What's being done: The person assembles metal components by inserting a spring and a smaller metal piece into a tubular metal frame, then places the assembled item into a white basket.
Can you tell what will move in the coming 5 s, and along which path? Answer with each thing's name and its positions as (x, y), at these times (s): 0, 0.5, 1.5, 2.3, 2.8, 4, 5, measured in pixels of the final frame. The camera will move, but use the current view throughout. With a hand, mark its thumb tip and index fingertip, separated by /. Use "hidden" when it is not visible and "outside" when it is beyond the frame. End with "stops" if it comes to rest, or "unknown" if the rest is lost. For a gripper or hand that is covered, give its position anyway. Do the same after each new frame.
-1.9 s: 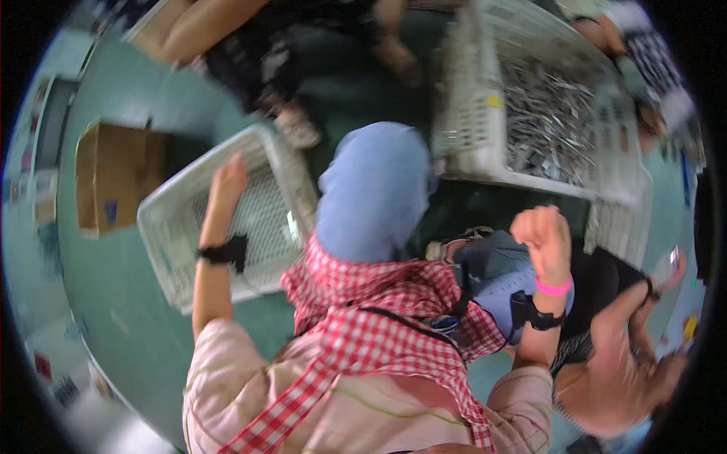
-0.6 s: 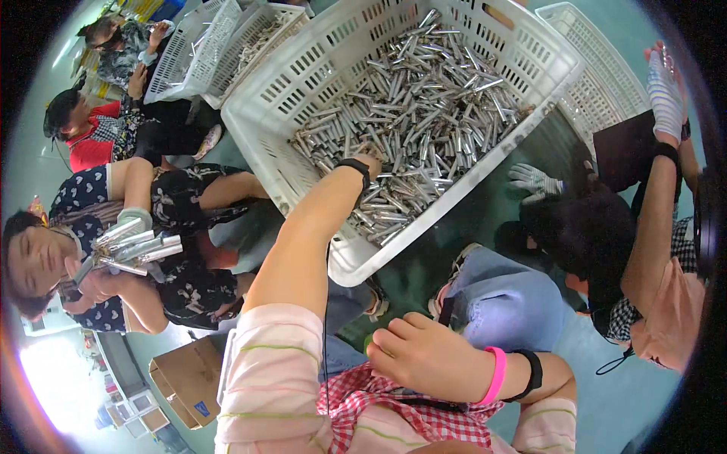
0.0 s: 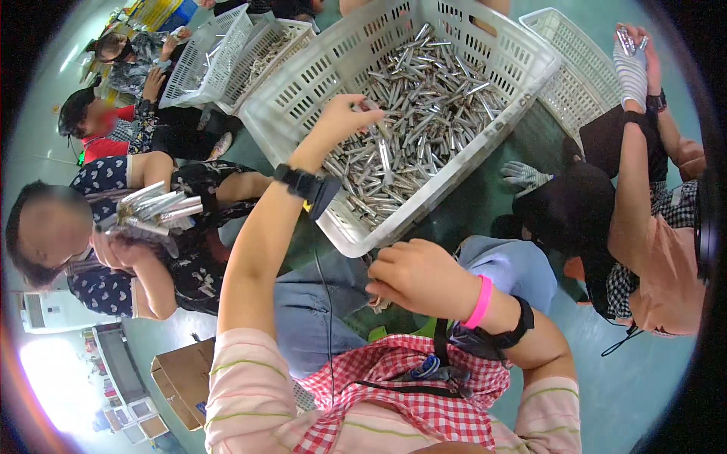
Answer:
silver metal tube with silver head: hidden (376, 208) (401, 211) (396, 239) (396, 245) (417, 242) (430, 229)
silver metal tube with flat brass cap: hidden hidden hidden hidden (378, 244) (398, 227) (348, 199)
silver metal tube with dull rounded cap: hidden hidden hidden (347, 230) (337, 233) (321, 226) (293, 183)
silver metal tube with knobbly brass head: hidden hidden hidden (364, 223) (356, 238) (339, 222) (306, 180)
left hand: (383, 114)/(373, 114) (296, 161)/(299, 156) (374, 228)/(371, 221) (370, 239)/(355, 246) (366, 256)/(357, 261) (363, 240)/(356, 174) (333, 189)/(328, 151)
right hand: (374, 289)/(385, 276) (407, 217)/(421, 205) (400, 218)/(409, 205) (368, 252)/(379, 256) (378, 257)/(401, 277) (387, 244)/(379, 246) (389, 229)/(379, 211)

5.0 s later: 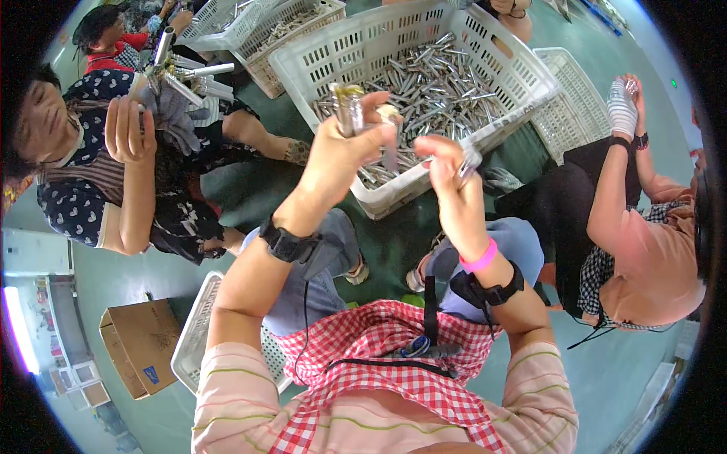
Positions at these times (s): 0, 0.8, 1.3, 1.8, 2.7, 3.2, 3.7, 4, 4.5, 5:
silver metal tube with silver head: (466, 168) (463, 177) (461, 181) (455, 188) (456, 185) (450, 201) (456, 184) (455, 185) (469, 174) (460, 185)
silver metal tube with flat brass cap: (390, 136) (419, 157) (426, 172) (431, 181) (431, 185) (433, 203) (435, 180) (436, 177) (446, 172) (434, 183)
silver metal tube with dull rounded cap: (342, 110) (363, 146) (369, 154) (377, 161) (372, 156) (384, 179) (394, 167) (388, 169) (396, 192) (379, 176)
silver metal tube with knobbly brass head: (356, 110) (382, 142) (388, 149) (396, 160) (391, 156) (406, 178) (413, 164) (410, 166) (414, 183) (399, 177)
left hand: (384, 121)/(379, 94) (414, 156)/(415, 126) (423, 169)/(430, 145) (431, 184)/(432, 168) (420, 170)/(434, 161) (433, 203)/(434, 165) (434, 193)/(431, 164) (434, 191)/(435, 166) (440, 201)/(443, 153) (426, 196)/(438, 169)
right hand: (435, 159)/(420, 149) (429, 169)/(415, 152) (439, 171)/(408, 167) (452, 165)/(404, 164) (452, 173)/(402, 158) (458, 173)/(415, 221) (452, 181)/(417, 193) (455, 167)/(416, 190) (447, 179)/(426, 184) (430, 190)/(413, 180)

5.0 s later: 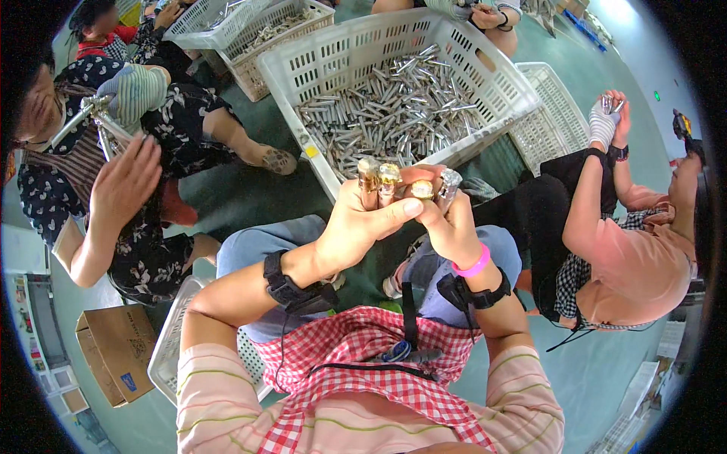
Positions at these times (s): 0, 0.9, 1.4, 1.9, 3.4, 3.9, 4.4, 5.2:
silver metal tube with silver head: (446, 193) (453, 190) (451, 188) (460, 188) (451, 191) (460, 192) (465, 191) (452, 192)
silver metal tube with flat brass cap: (421, 191) (423, 190) (425, 186) (426, 178) (416, 185) (421, 183) (431, 178) (415, 180)
silver metal tube with dull rounded cap: (368, 183) (372, 186) (375, 183) (366, 180) (376, 187) (382, 187) (358, 177) (366, 168)
silver metal tube with knobbly brass head: (387, 184) (392, 186) (394, 182) (385, 174) (396, 185) (404, 185) (379, 173) (386, 169)
left hand: (413, 203)/(425, 178) (423, 200)/(434, 169) (418, 190)/(431, 167) (412, 186)/(409, 145) (421, 201)/(428, 169) (423, 208)/(423, 147) (411, 185)/(412, 152) (415, 189)/(410, 152)
right hand: (418, 198)/(400, 187) (435, 187)/(406, 192) (446, 180)/(407, 187) (438, 180)/(409, 174) (431, 183)/(394, 174) (431, 181)/(403, 172) (443, 181)/(419, 168) (433, 179)/(408, 168)

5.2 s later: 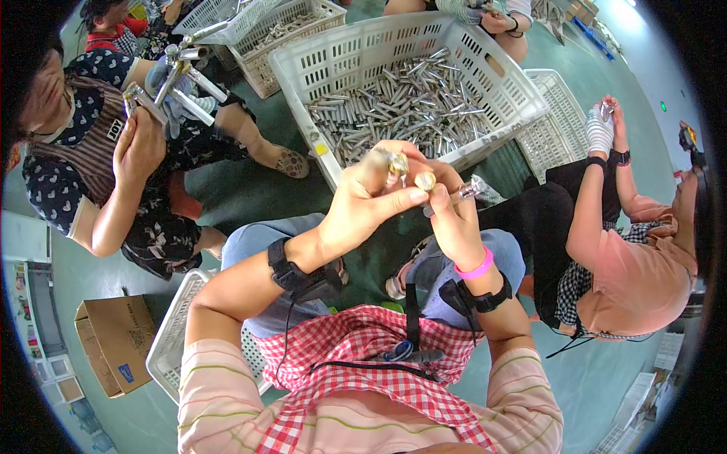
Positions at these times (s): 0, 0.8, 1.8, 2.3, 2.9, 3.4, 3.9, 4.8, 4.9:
silver metal tube with silver head: (460, 194) (410, 183) (506, 159) (479, 155) (476, 163) (473, 173) (437, 207) (456, 203) (446, 213)
silver metal tube with flat brass cap: (425, 182) hidden (149, 281) (279, 335) (286, 333) hidden hidden hidden hidden
silver metal tube with dull rounded cap: (377, 168) (385, 143) (478, 137) (445, 139) (443, 148) (441, 158) (396, 194) (422, 173) (407, 178)
silver metal tube with knobbly brass head: (396, 169) (394, 139) (492, 128) (455, 129) (454, 137) (448, 141) (410, 180) (341, 162) (361, 176)
left hand: (425, 190)/(421, 153) (414, 150)/(407, 141) (132, 292)/(133, 277) (268, 327)/(268, 321) (281, 329)/(282, 324) (281, 320)/(282, 319) (181, 277)/(173, 260) (382, 162)/(383, 150) (406, 187)/(408, 168)
right hand: (442, 181)/(418, 169) (397, 184)/(400, 153) (476, 144)/(469, 134) (444, 147)/(437, 141) (442, 153)/(436, 144) (443, 163)/(438, 161) (404, 201)/(393, 206) (433, 188)/(408, 190) (417, 202)/(393, 206)

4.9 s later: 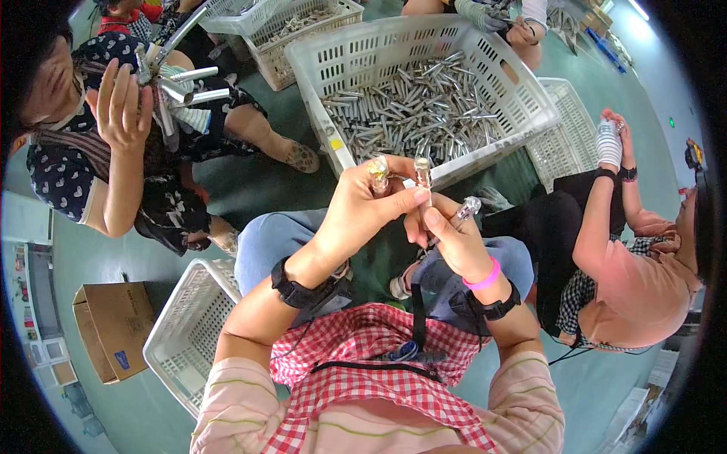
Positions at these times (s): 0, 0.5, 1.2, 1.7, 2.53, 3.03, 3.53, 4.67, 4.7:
silver metal tube with silver head: (459, 217) (454, 231) (465, 217) (458, 222) (459, 220) (463, 220) (455, 224) (462, 214) (462, 214)
silver metal tube with dull rounded cap: (424, 179) (428, 198) (423, 195) (437, 210) (437, 204) (446, 207) (437, 214) (441, 203) (441, 204)
silver metal tube with knobbly brass head: (378, 175) (377, 195) (384, 197) (401, 215) (400, 216) (404, 216) (389, 213) (391, 218) (391, 219)
left hand: (423, 189)/(425, 170) (428, 213)/(429, 176) (426, 207)/(427, 189) (437, 218)/(442, 199) (434, 218)/(441, 190) (440, 226)/(441, 182) (429, 216)/(437, 200) (431, 216)/(441, 188) (431, 216)/(442, 189)
right hand: (432, 204)/(407, 207) (422, 208)/(422, 186) (442, 209)/(414, 213) (461, 195)/(411, 196) (452, 200)/(411, 205) (462, 199)/(425, 219) (456, 208)/(422, 236) (438, 210)/(414, 214) (434, 209)/(412, 207)

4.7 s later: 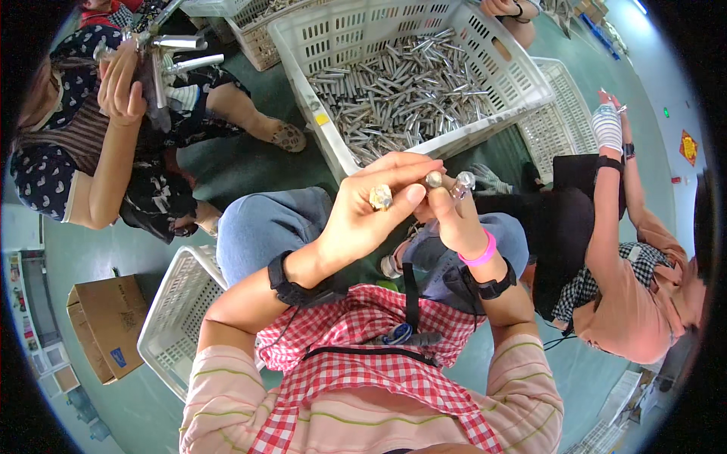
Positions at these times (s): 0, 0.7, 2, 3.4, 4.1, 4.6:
silver metal tube with silver head: (457, 192) (436, 192) (448, 201) (435, 205) (461, 177) (444, 183)
silver metal tube with dull rounded cap: (434, 180) (422, 178) (417, 194) (374, 177) (255, 321) hidden
silver metal tube with knobbly brass head: (381, 197) (389, 212) (389, 211) (343, 219) hidden hidden
left hand: (423, 194)/(435, 165) (427, 198)/(427, 158) (428, 203)/(434, 178) (387, 206)/(386, 186) (242, 315)/(239, 310) (229, 288)/(231, 289)
right hand: (427, 186)/(403, 184) (412, 186)/(415, 166) (437, 181)/(398, 175) (462, 159)/(392, 153) (463, 145)/(421, 162) (405, 179)/(393, 194)

